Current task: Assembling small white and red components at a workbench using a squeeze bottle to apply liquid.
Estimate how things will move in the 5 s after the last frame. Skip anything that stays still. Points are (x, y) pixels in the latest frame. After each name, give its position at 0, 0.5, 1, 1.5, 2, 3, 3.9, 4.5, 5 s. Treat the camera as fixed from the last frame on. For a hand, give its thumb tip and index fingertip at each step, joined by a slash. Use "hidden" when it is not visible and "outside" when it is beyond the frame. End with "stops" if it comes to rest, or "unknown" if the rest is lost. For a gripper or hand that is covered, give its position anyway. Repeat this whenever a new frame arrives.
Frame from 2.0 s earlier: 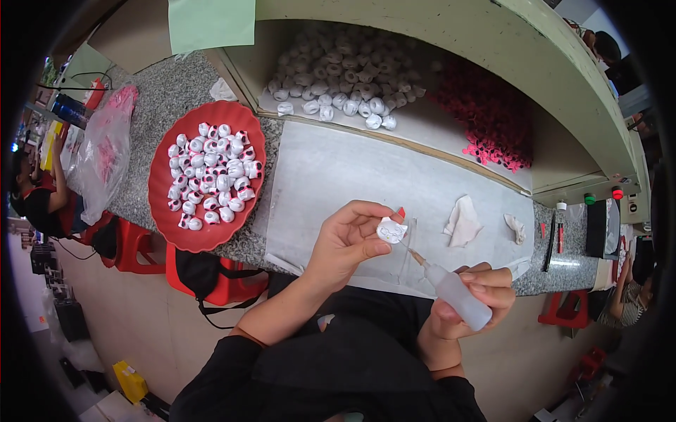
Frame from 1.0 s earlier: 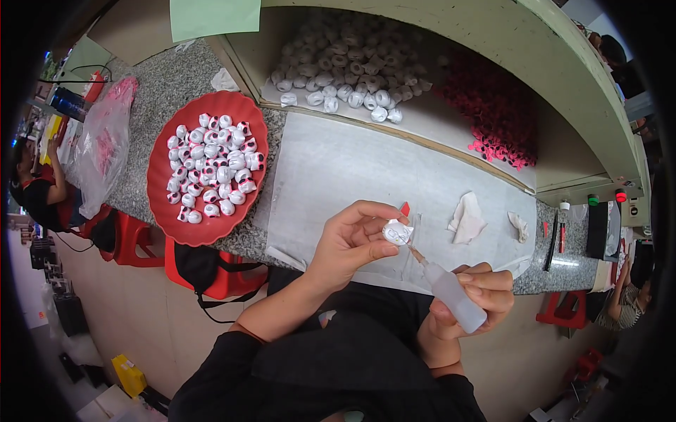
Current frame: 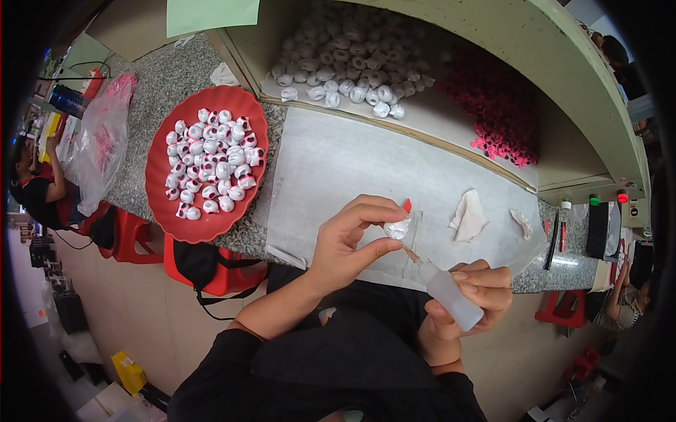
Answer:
translucent squeeze bottle: (452, 296) (505, 177) (490, 172) (473, 254) (447, 248) (354, 233) (472, 246) (490, 254) (450, 290)
white toy cat head: (397, 227) (351, 183) (363, 190) (390, 214) (397, 230) (309, 235) hidden hidden hidden
white toy cat head: (397, 111) (397, 111) (397, 111) (397, 111) (397, 111) (397, 111) (403, 132) (389, 210) (390, 221)
pink toy sunglasses: hidden hidden hidden (424, 238) (400, 238) (305, 244) hidden hidden hidden
left hand: (397, 249)/(399, 220) (355, 206)/(342, 170) (366, 210)/(354, 174) (388, 232)/(388, 196) (392, 249)/(397, 220) (302, 246)/(298, 232) (400, 139)/(413, 128) (379, 221)/(385, 202) (385, 237)/(390, 202)
right hand: (419, 308)/(467, 289) (488, 180)/(500, 165) (486, 167)/(486, 158) (430, 242)/(439, 237) (405, 242)/(418, 235) (321, 249)/(322, 221) (468, 256)/(470, 226) (488, 266)/(503, 248) (411, 301)/(466, 286)

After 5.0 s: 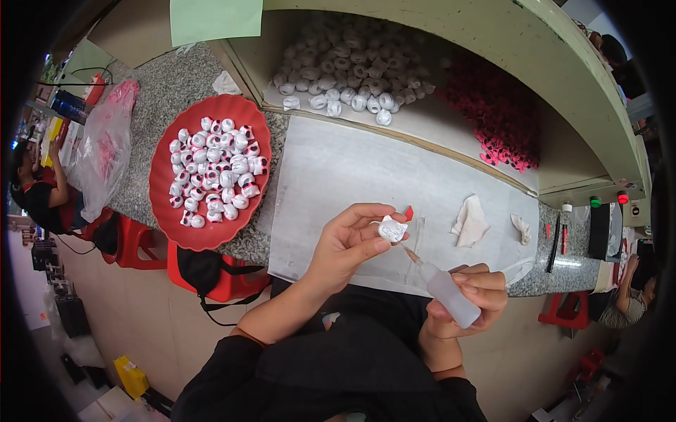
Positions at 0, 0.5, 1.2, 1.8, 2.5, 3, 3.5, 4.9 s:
translucent squeeze bottle: (451, 295) (450, 296) (448, 296) (475, 256) (488, 157) (458, 251) (440, 252) (429, 265)
white toy cat head: (392, 229) (392, 232) (392, 234) (363, 206) (361, 204) (379, 223) (390, 237) (393, 257)
pink toy sunglasses: hidden hidden hidden hidden (459, 149) (413, 248) (391, 245) (393, 266)
left hand: (387, 245)/(391, 210) (388, 248)/(390, 215) (389, 253)/(393, 221) (365, 229)/(365, 198) (361, 224)/(359, 190) (376, 243)/(375, 209) (383, 252)/(388, 229) (387, 269)/(390, 254)

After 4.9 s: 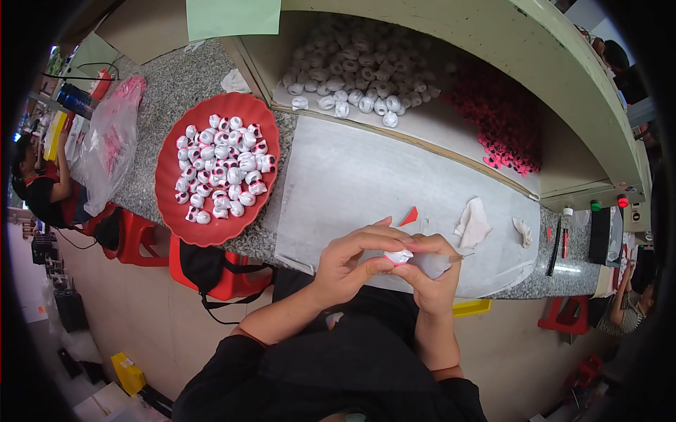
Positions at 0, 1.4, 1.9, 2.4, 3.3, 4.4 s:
translucent squeeze bottle: (433, 264) (498, 261) (456, 300) (457, 302) (452, 294) (486, 199)
white toy cat head: (393, 103) (399, 218) (396, 232) (398, 234) (393, 232) (375, 209)
left hand: (393, 267)/(395, 252) (392, 232)/(394, 200) (389, 248)/(394, 214) (391, 249)/(395, 215) (391, 250)/(397, 220) (369, 226)/(369, 191)
right hand: (395, 267)/(406, 249) (491, 271)/(508, 246) (412, 313)/(471, 298) (414, 311)/(473, 300) (420, 307)/(469, 289) (459, 200)/(457, 190)

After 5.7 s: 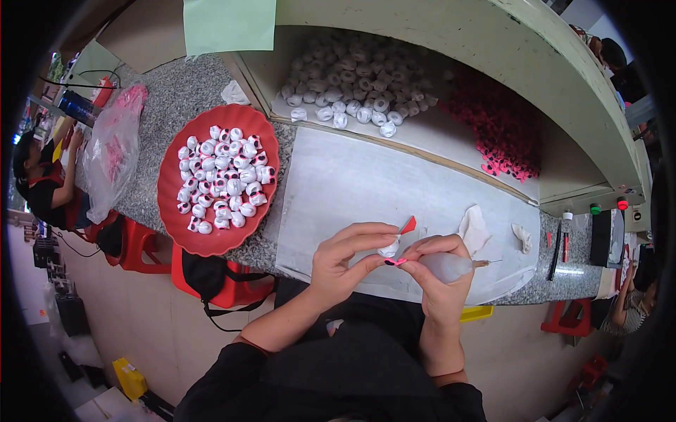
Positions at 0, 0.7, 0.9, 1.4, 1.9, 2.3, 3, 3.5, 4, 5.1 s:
translucent squeeze bottle: (445, 266) (427, 268) (429, 271) (427, 271) (447, 248) (465, 256) (455, 304) (449, 305) (450, 306) (493, 163)
white toy cat head: (389, 247) (391, 259) (392, 264) (387, 264) hidden hidden hidden hidden hidden hidden
white toy cat head: (388, 130) (388, 130) (388, 130) (388, 130) (388, 130) (397, 137) (384, 236) (386, 239) (388, 240) (331, 206)
pink toy sunglasses: (394, 262) (391, 268) (392, 273) (385, 272) hidden hidden hidden hidden hidden hidden
left hand: (383, 261)/(388, 238) (380, 271)/(389, 247) (387, 276)/(391, 258) (383, 274)/(383, 259) (317, 168)/(321, 144) (394, 151)/(399, 140) (381, 254)/(385, 215) (383, 256)/(387, 218) (384, 257)/(388, 219) (334, 226)/(320, 187)
right hand: (407, 265)/(425, 253) (389, 275)/(401, 249) (391, 275)/(400, 258) (386, 275)/(396, 260) (432, 258)/(447, 221) (463, 266)/(466, 245) (419, 320)/(471, 299) (410, 315)/(462, 302) (409, 314)/(462, 303) (481, 165)/(487, 150)

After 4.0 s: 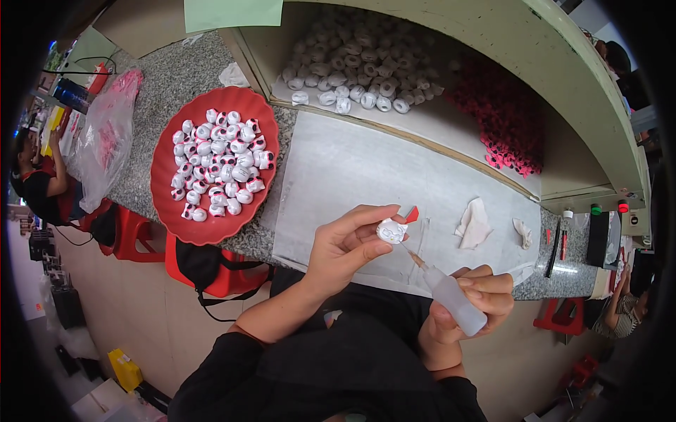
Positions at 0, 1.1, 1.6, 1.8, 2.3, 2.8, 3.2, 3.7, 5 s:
translucent squeeze bottle: (456, 301) (497, 157) (485, 119) (498, 148) (449, 253) (428, 259) (438, 266) (369, 231) (467, 305)
white toy cat head: (392, 231) (333, 194) (346, 199) (356, 204) (393, 233) (393, 239) (401, 259) hidden hidden
pink toy sunglasses: hidden hidden hidden (470, 138) (397, 249) (391, 250) (399, 268) hidden hidden
left hand: (388, 248)/(393, 209) (336, 215)/(322, 174) (348, 219)/(339, 181) (358, 223)/(352, 186) (385, 247)/(392, 224) (383, 254)/(386, 226) (392, 268)/(391, 253) (245, 201)/(240, 184) (382, 247)/(385, 210)
right hand: (414, 308)/(469, 298) (485, 158)/(492, 143) (475, 119)/(484, 113) (477, 146)/(478, 142) (408, 252)/(414, 246) (391, 258)/(407, 235) (396, 273)/(407, 252) (344, 246)/(350, 190) (438, 324)/(488, 299)

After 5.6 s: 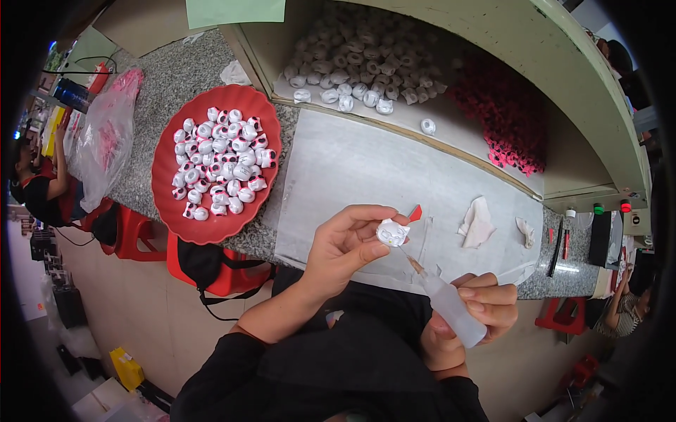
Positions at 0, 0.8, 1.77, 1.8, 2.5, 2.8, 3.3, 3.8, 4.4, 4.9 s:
translucent squeeze bottle: (455, 310) (454, 310) (509, 149) (506, 147) (450, 256) (446, 248) (423, 254) (430, 250) (417, 245) (402, 247)
white toy cat head: (393, 232) (394, 237) (365, 202) (367, 201) (387, 225) (394, 234) (389, 239) (393, 244) (382, 240) hidden
pink toy sunglasses: hidden hidden hidden hidden (397, 253) (396, 244) (389, 249) (393, 253) (384, 249) hidden
right hand: (416, 323)/(472, 306) (421, 328)/(470, 307) (502, 154)/(512, 150) (499, 151)/(510, 148) (408, 257)/(415, 251) (405, 249)/(415, 244) (385, 259)/(399, 230) (392, 259)/(401, 240) (381, 251)/(388, 230) (373, 259)/(380, 204)

